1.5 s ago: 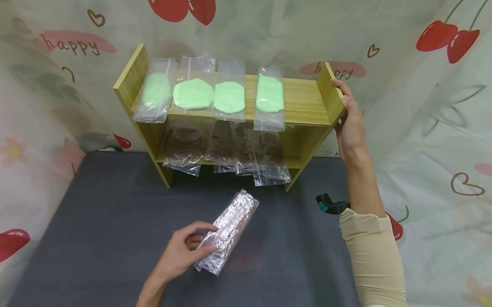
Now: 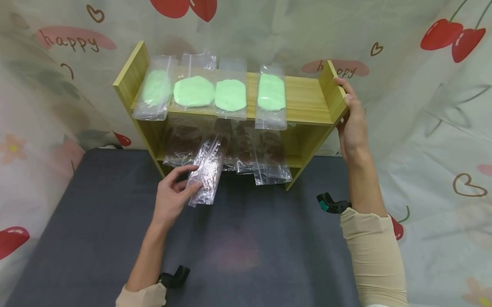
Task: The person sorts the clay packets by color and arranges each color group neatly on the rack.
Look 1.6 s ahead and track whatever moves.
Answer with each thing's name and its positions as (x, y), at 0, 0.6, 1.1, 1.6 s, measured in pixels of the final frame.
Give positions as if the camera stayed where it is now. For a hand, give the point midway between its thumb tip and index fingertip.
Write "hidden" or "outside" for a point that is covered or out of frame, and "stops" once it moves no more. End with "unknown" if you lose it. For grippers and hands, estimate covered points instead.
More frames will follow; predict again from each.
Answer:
brown clay packet in clear plastic: (208, 169) (207, 155) (208, 147) (210, 144)
left hand: (200, 175) (202, 156) (203, 146) (205, 143)

